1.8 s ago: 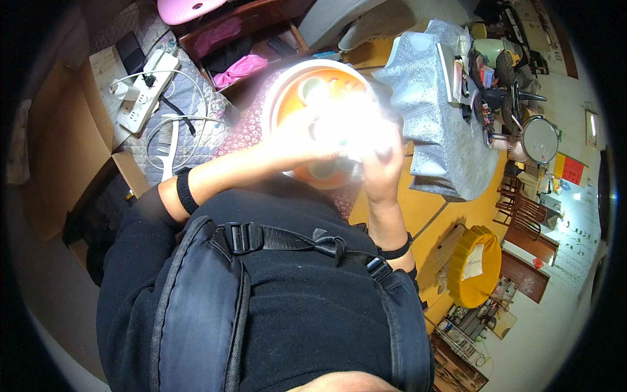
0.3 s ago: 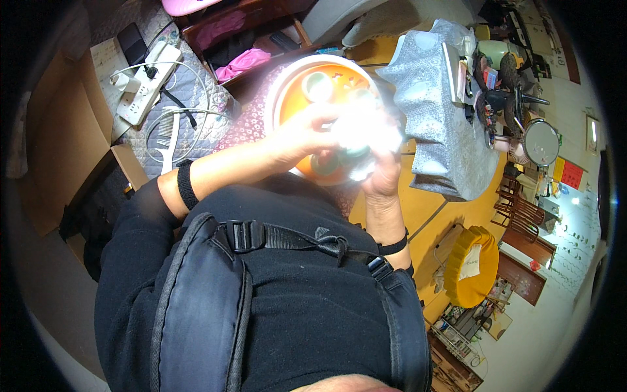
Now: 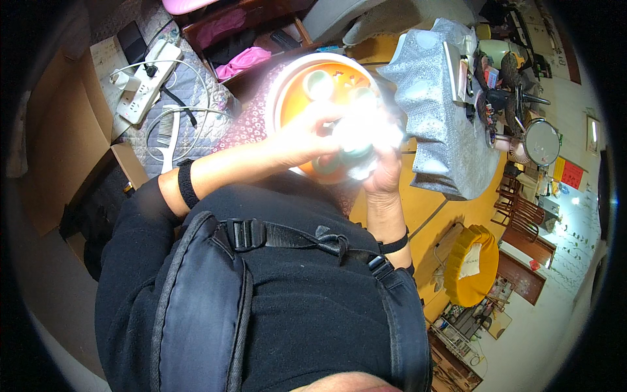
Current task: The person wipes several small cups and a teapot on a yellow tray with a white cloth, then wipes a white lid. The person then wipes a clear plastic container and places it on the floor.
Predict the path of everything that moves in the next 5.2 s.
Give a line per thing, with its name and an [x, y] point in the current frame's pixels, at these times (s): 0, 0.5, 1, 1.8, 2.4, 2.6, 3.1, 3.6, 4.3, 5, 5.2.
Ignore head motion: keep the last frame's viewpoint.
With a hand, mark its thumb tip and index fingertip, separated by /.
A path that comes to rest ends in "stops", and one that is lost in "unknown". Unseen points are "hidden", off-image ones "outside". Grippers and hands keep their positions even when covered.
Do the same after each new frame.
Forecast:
white cloth: [380, 135] [385, 130] [390, 129] [387, 132] [380, 131] [393, 133] [373, 133] [353, 118] [359, 131] [362, 143] [364, 147]
small pale green cup: [355, 139] [359, 138] [366, 139] [365, 142] [349, 125] [347, 116] [339, 113] [338, 111] [340, 124] [355, 148] [354, 144]
left hand: [344, 148]/[364, 115] [337, 141]/[359, 107] [340, 149]/[358, 140] [341, 161]/[356, 149] [342, 129]/[348, 103] [333, 109]/[350, 94] [321, 101]/[343, 89] [335, 130]/[340, 92] [343, 149]/[353, 107] [346, 169]/[370, 124] [344, 168]/[366, 121]
right hand: [373, 142]/[378, 111] [378, 139]/[382, 111] [383, 139]/[387, 112] [382, 138]/[382, 114] [378, 132]/[384, 117] [393, 137]/[408, 115] [346, 157]/[371, 120] [337, 144]/[346, 123] [349, 142]/[360, 124] [343, 136]/[351, 124] [345, 137]/[359, 128]

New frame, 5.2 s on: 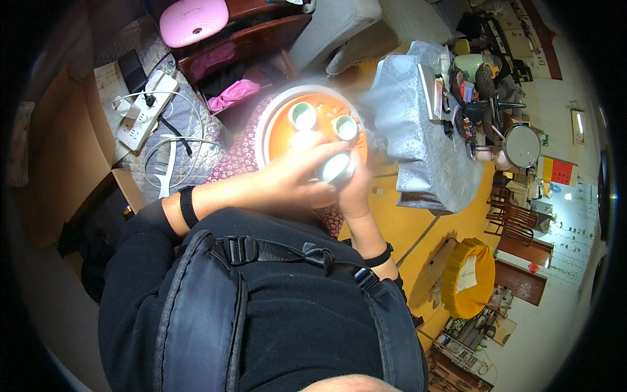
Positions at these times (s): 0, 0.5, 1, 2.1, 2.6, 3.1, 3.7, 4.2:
white cloth: [347, 171] [341, 169] [338, 183] [356, 172] [357, 129] [341, 127] [348, 152] [329, 142]
small pale green cup: [335, 169] [312, 160] [329, 170] [350, 156] stops
small pale green cup: [345, 127] [345, 127] [345, 127] [345, 127] [345, 127] [343, 130] [321, 140] [322, 139]
left hand: [329, 191]/[346, 146] [311, 145]/[326, 140] [319, 188]/[337, 177] [321, 173]/[333, 162] [319, 173]/[332, 163] [318, 168]/[330, 156] [325, 164]/[328, 115] [318, 148]/[320, 126]
right hand: [329, 163]/[341, 154] [330, 170]/[341, 152] [332, 168]/[332, 154] [355, 154]/[364, 148] [354, 132]/[366, 102] [337, 131]/[342, 107] [345, 147]/[350, 120] [329, 171]/[340, 127]

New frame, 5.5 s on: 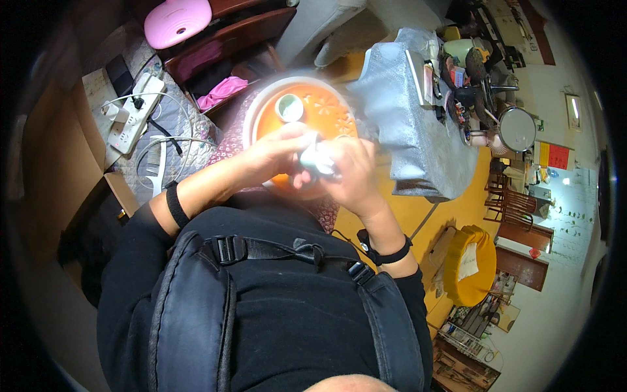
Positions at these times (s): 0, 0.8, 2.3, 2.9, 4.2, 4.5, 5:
white cloth: [321, 159] [338, 176] [320, 162] [315, 166] [341, 115] hidden hidden
small pale green cup: [312, 157] [333, 166] [312, 154] [308, 155] [331, 122] hidden hidden
left hand: [307, 138]/[321, 138] [309, 179]/[342, 143] [312, 165]/[319, 145] [313, 174]/[316, 136] [270, 106]/[277, 92] [272, 106]/[278, 94] [279, 110]/[282, 94]
right hand: [324, 172]/[325, 147] [330, 170]/[329, 142] [310, 182]/[311, 162] [314, 177]/[311, 162] [337, 113]/[341, 109] [304, 104]/[308, 88] [300, 96]/[302, 87]

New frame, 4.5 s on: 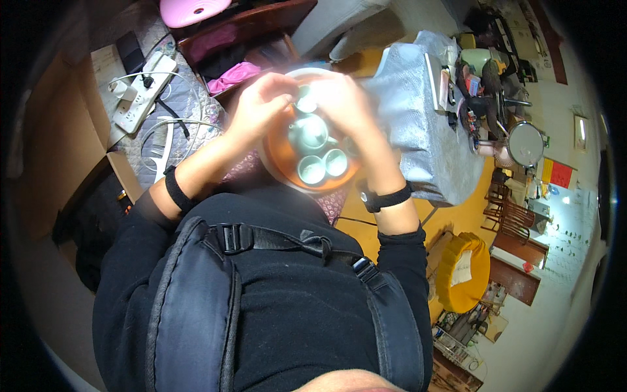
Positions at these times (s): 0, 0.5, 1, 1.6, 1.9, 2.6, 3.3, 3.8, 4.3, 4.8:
white cloth: hidden hidden hidden [369, 166] [363, 162] [382, 113] [355, 163] [295, 175] [293, 174] [343, 150]
small pale green cup: [353, 146] [353, 146] [353, 146] [353, 146] [353, 146] [319, 91] [241, 51] [242, 54] [232, 60] [244, 60]
small pale green cup: hidden hidden hidden [340, 116] [340, 116] [282, 67] [199, 45] [202, 49] [198, 58] [208, 57]
small pale green cup: [307, 99] [312, 96] [320, 96] [315, 96] [315, 96] [235, 64] [155, 69] [158, 71] [161, 81] [166, 79]
orange-yellow tray with tea set: [315, 133] [315, 133] [315, 133] [315, 133] [316, 133] [272, 105] [203, 86] [205, 89] [196, 92] [207, 95]
left hand: [288, 96]/[296, 84] [295, 100]/[299, 84] [275, 87]/[275, 78] [276, 104]/[272, 94] [280, 99]/[277, 89] [210, 87]/[216, 73] [140, 100]/[144, 86] [143, 102]/[148, 88] [148, 108]/[148, 94] [155, 107]/[156, 90]
right hand: [319, 97]/[324, 81] [315, 87]/[318, 79] [325, 90]/[332, 85] [365, 155]/[370, 150] [358, 154]/[361, 154] [370, 114]/[383, 105] [352, 166]/[349, 156] [293, 179]/[291, 168] [289, 173]/[285, 164] [348, 150]/[344, 142]

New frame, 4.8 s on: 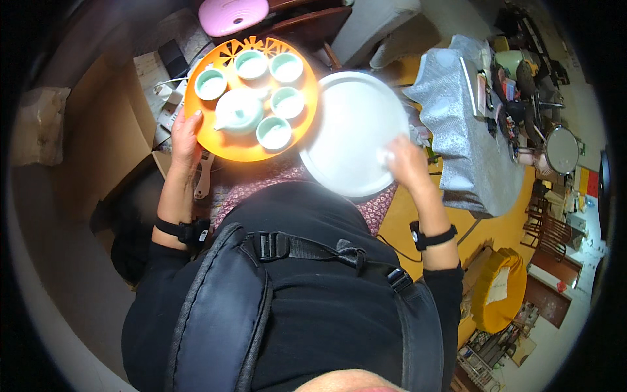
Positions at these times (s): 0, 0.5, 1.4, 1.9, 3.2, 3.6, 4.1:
white cloth: [386, 157] [337, 108] [375, 184] [388, 101] [364, 200] [436, 201] [411, 208]
small pale green cup: [286, 68] [288, 71] [292, 75] [291, 74] [298, 76] stops
orange-yellow tray with tea set: [252, 100] [253, 101] [259, 105] [257, 104] [263, 106] stops
round white plastic lid: [354, 134] [353, 135] [358, 135] [355, 135] [357, 149] [363, 147] [363, 147]
right hand: [391, 157]/[386, 149] [341, 107]/[337, 101] [379, 184]/[376, 183] [393, 105]/[388, 98] [369, 201]/[371, 200] [448, 190]/[435, 178] [412, 206]/[414, 195]

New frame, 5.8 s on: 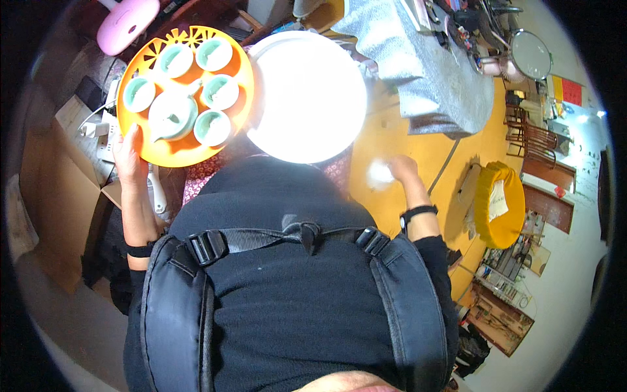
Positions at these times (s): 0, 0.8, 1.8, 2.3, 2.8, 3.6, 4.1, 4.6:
white cloth: [379, 173] [360, 84] [286, 76] [353, 83] [333, 63] [274, 87] [272, 141] [263, 144]
right hand: [390, 162]/[390, 159] [353, 103]/[353, 91] [290, 74]/[277, 60] [352, 81]/[348, 69] [332, 63]/[332, 54] [277, 99]/[272, 91] [290, 143]/[276, 135] [274, 143]/[258, 134]

